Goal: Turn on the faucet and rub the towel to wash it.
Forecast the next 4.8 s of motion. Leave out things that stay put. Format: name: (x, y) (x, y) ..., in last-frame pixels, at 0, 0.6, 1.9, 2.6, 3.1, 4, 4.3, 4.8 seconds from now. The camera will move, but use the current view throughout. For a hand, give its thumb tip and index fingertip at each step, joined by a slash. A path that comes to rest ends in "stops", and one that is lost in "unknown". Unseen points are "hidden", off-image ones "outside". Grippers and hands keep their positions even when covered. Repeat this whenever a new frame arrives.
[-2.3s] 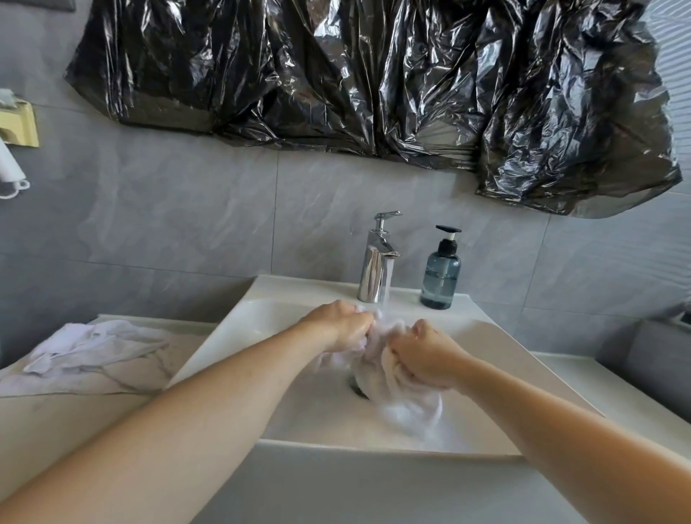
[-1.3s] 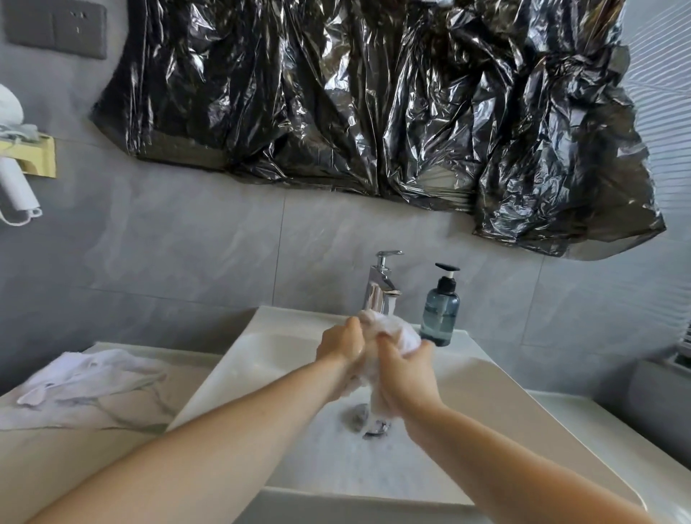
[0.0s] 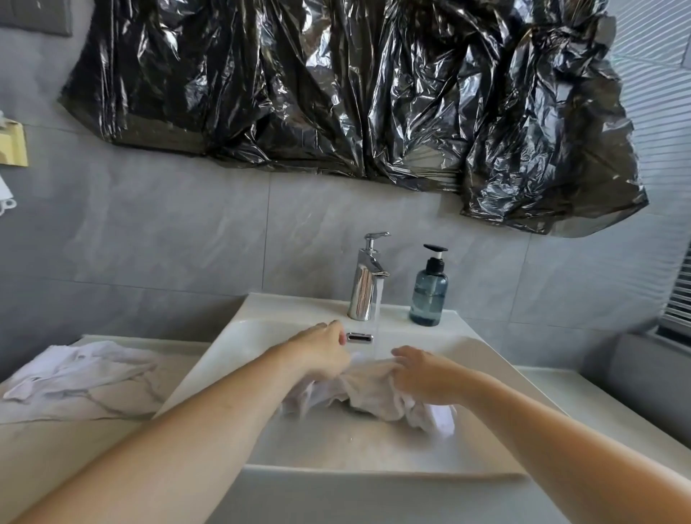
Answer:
wet white towel: (369, 391) (375, 336) (381, 392) (361, 346) (364, 344) (373, 332) (376, 394) (365, 363)
left hand: (345, 362)/(341, 347) (362, 312)/(372, 333) (354, 374)/(348, 334) (354, 304)/(369, 323) (368, 301)/(376, 318) (360, 293)/(377, 314) (336, 353)/(334, 355) (364, 351)/(373, 345)
right hand: (393, 373)/(396, 348) (396, 312)/(398, 330) (391, 386)/(400, 344) (372, 310)/(384, 307) (387, 320)/(391, 319) (397, 315)/(400, 317) (388, 371)/(394, 361) (378, 345)/(387, 345)

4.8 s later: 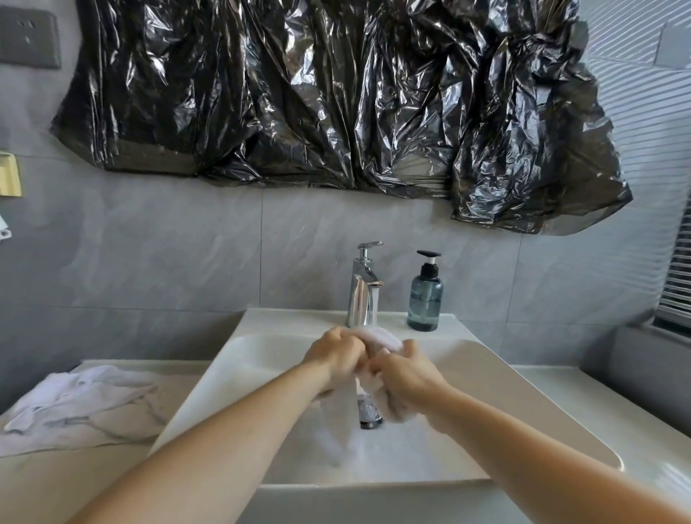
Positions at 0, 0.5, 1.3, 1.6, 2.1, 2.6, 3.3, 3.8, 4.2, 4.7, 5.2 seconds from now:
wet white towel: (365, 373) (352, 360) (377, 383) (371, 397) (374, 373) (388, 385) (387, 379) (372, 373) (377, 376) (390, 373) (385, 380)
left hand: (363, 362)/(372, 354) (357, 335)/(362, 338) (372, 359)/(355, 355) (342, 400)/(355, 349) (338, 323)/(340, 316) (347, 336)/(358, 332) (357, 348)/(364, 332) (361, 301)/(355, 288) (361, 300)/(357, 292) (372, 330)/(353, 339) (393, 312)/(355, 320)
right hand: (376, 355)/(386, 354) (364, 338)/(373, 335) (406, 383)/(407, 369) (370, 382)/(394, 379) (415, 318)/(404, 309) (395, 334)/(391, 342) (422, 324)/(421, 323) (411, 326)/(402, 313) (389, 316)/(397, 329) (443, 285)/(435, 283) (379, 321)/(379, 329)

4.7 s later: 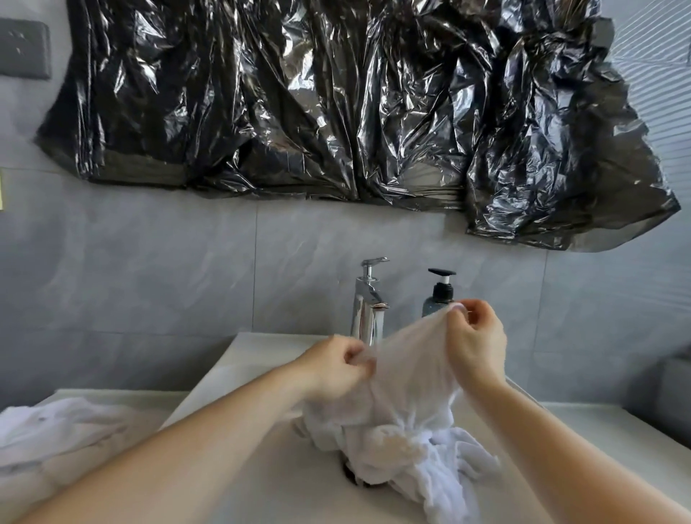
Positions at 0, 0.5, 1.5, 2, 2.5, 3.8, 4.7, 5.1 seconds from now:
wet white towel: (397, 416) (392, 425) (396, 399) (384, 417) (385, 419) (362, 420) (354, 412) (360, 426)
left hand: (376, 361)/(354, 372) (401, 340)/(356, 349) (355, 290)/(351, 307) (322, 329)/(329, 322) (360, 321)/(360, 340) (356, 301)/(325, 333) (336, 297)/(313, 326) (325, 362)/(301, 375)
right hand: (461, 308)/(450, 306) (384, 350)/(384, 360) (424, 320)/(444, 346) (396, 344)/(413, 363) (384, 343)/(423, 363) (390, 344)/(412, 372) (395, 369)/(404, 386) (393, 361)/(404, 381)

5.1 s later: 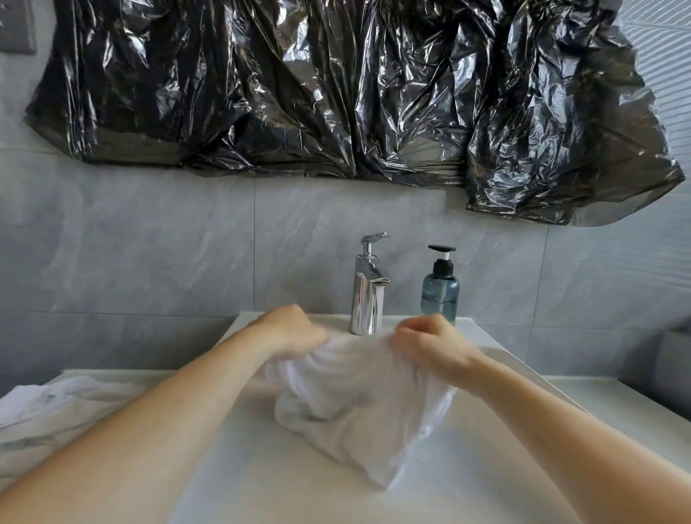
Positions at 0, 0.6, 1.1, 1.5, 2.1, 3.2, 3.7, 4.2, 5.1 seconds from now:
wet white towel: (362, 398) (356, 428) (362, 408) (351, 404) (359, 405) (360, 413) (360, 407) stops
left hand: (326, 338)/(303, 350) (354, 392)/(348, 388) (383, 367)/(373, 359) (347, 304)/(338, 322) (348, 310)/(331, 322) (374, 326)/(368, 339) (341, 307)/(328, 329) (360, 302)/(353, 327) (384, 341)/(369, 352)
right hand: (394, 335)/(404, 353) (391, 386)/(392, 379) (405, 291)/(409, 311) (375, 355)/(381, 358) (382, 332)/(403, 357) (380, 324)/(385, 345) (396, 327)/(396, 338) (386, 318)/(394, 337) (379, 309)/(391, 324)

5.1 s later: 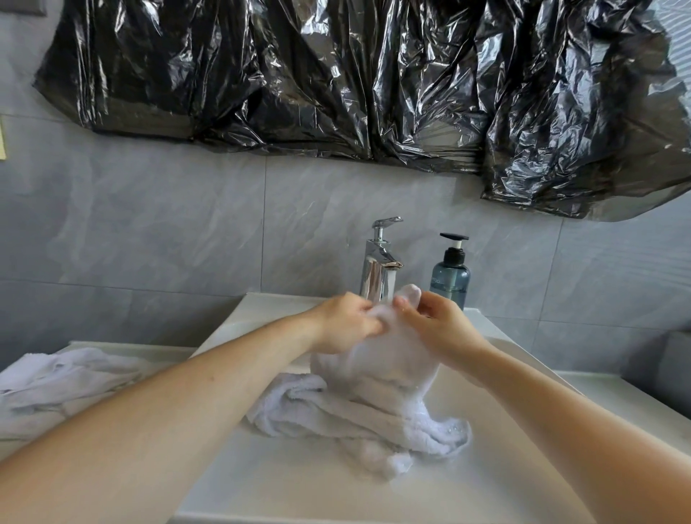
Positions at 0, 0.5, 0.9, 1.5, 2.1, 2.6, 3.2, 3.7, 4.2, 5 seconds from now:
wet white towel: (369, 389) (376, 355) (408, 345) (399, 386) (395, 376) (390, 390) (383, 384) (389, 392) (380, 377) (366, 368)
left hand: (393, 326)/(378, 336) (322, 261)/(323, 277) (346, 270)/(347, 287) (377, 309)/(362, 317) (353, 309)/(326, 331) (364, 362)/(358, 371) (337, 302)/(347, 306) (370, 322)/(364, 330) (340, 326)/(336, 323) (337, 286)/(328, 304)
right hand: (390, 294)/(400, 310) (425, 331)/(417, 345) (502, 295)/(477, 291) (393, 372)/(414, 374) (412, 311)/(412, 329) (400, 338)/(387, 334) (404, 350)/(420, 373) (393, 328)/(395, 312) (414, 335)/(400, 330) (400, 334)/(396, 353)

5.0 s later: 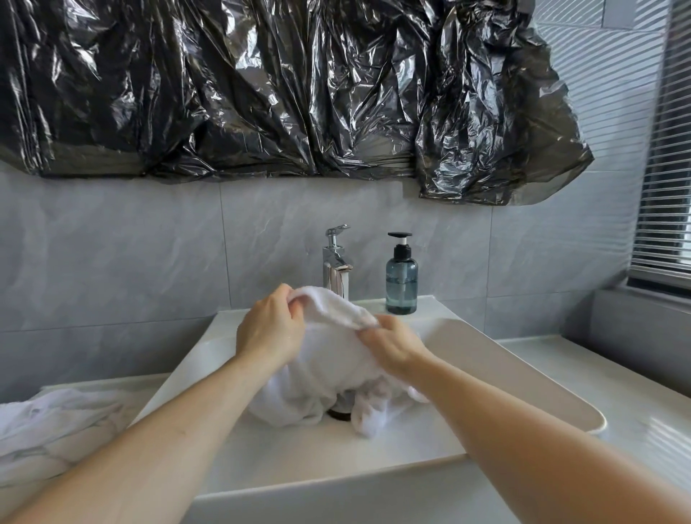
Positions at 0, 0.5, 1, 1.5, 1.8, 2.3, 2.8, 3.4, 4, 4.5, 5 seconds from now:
wet white towel: (333, 362) (358, 396) (370, 386) (374, 377) (370, 383) (373, 380) (375, 381) (363, 383) (372, 382) (341, 365) (356, 378)
left hand: (298, 294)/(292, 311) (321, 414)/(309, 380) (322, 330)/(338, 312) (328, 335)/(327, 337) (332, 321)/(346, 320) (331, 326)/(310, 333) (350, 345)/(344, 323) (310, 291)/(298, 326) (340, 337)/(343, 338) (296, 293)/(299, 309) (337, 338)/(345, 333)
right hand: (358, 328)/(358, 345) (373, 338)/(386, 318) (367, 347)/(368, 355) (391, 316)/(385, 324) (350, 350)/(347, 346) (378, 318)/(365, 307) (363, 320)/(368, 312) (348, 360)/(359, 364) (363, 323)/(351, 321) (361, 340)/(368, 359) (356, 319)/(350, 317)

